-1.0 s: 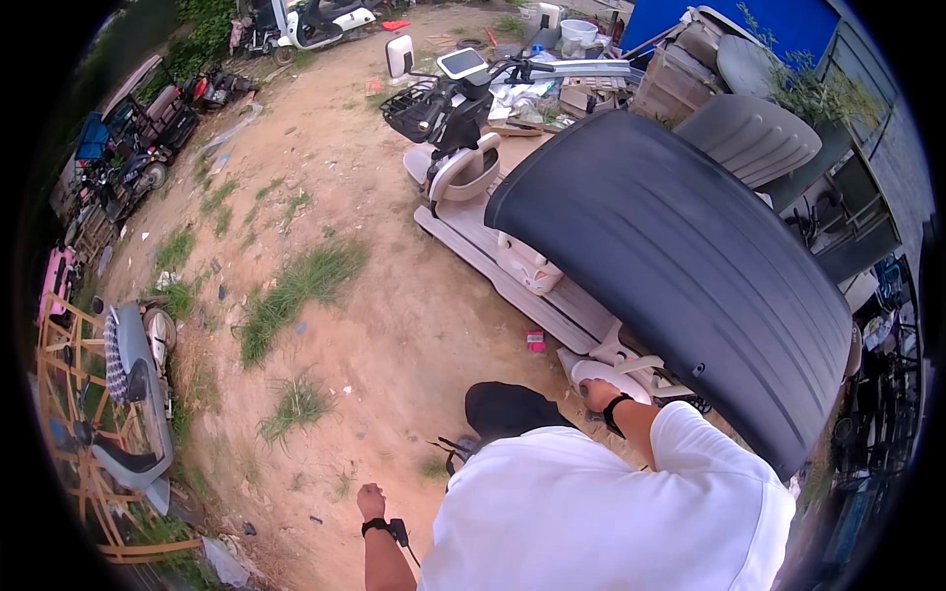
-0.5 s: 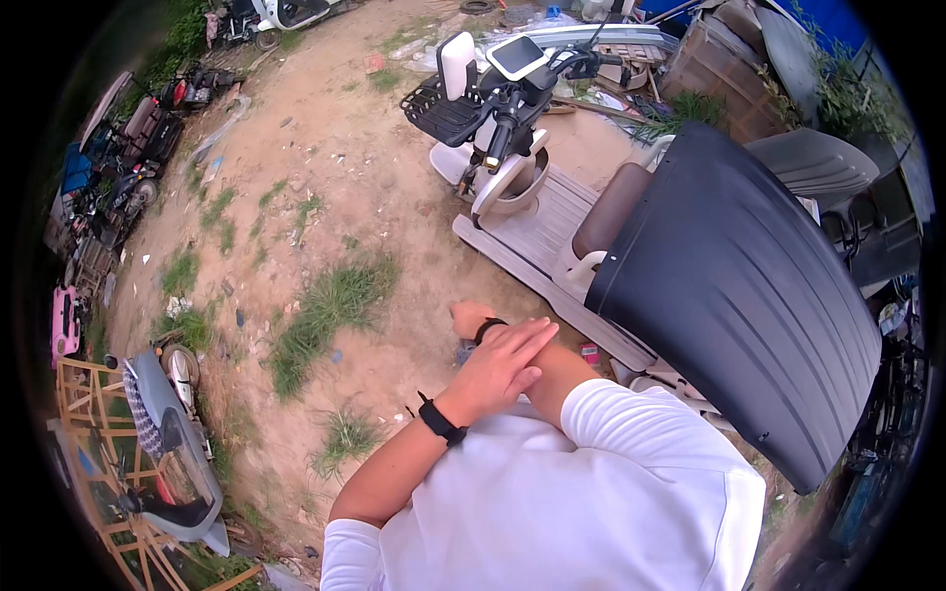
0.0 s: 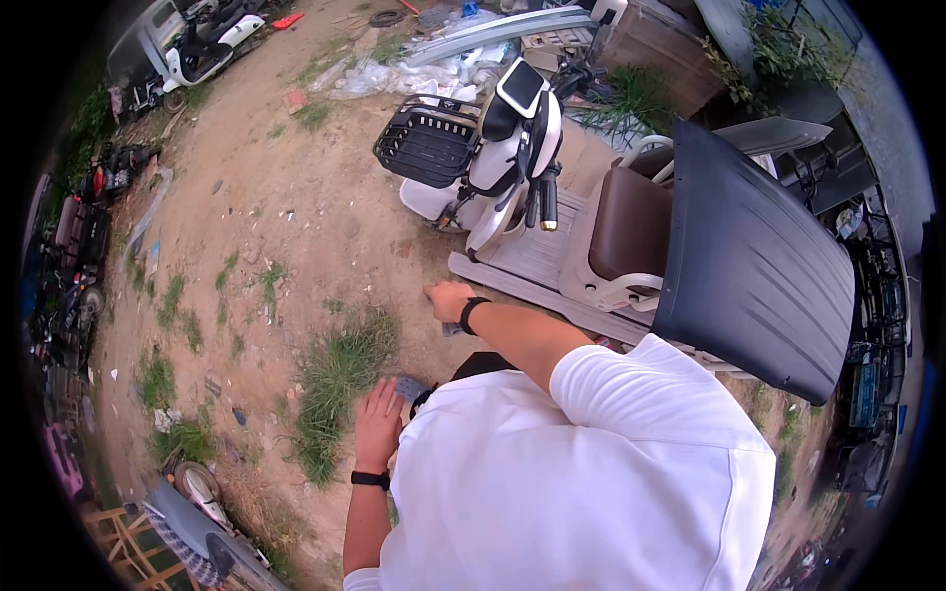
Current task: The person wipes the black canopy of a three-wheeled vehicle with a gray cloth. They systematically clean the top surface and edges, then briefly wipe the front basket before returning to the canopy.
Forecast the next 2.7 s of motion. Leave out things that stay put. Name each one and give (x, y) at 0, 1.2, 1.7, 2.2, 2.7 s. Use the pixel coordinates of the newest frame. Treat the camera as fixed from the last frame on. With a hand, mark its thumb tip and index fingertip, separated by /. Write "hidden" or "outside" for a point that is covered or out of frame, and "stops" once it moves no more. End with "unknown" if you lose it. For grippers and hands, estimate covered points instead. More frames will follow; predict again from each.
gray cloth: (448, 322) (410, 139) (406, 146) (406, 142) (391, 142)
left hand: (393, 413)/(398, 397) (261, 258)/(264, 264) (269, 148)/(273, 153) (300, 109)/(301, 114) (364, 64)/(364, 68)
right hand: (439, 310)/(429, 298) (411, 126)/(431, 118) (410, 131)/(427, 139) (411, 133)/(420, 147) (404, 135)/(414, 148)

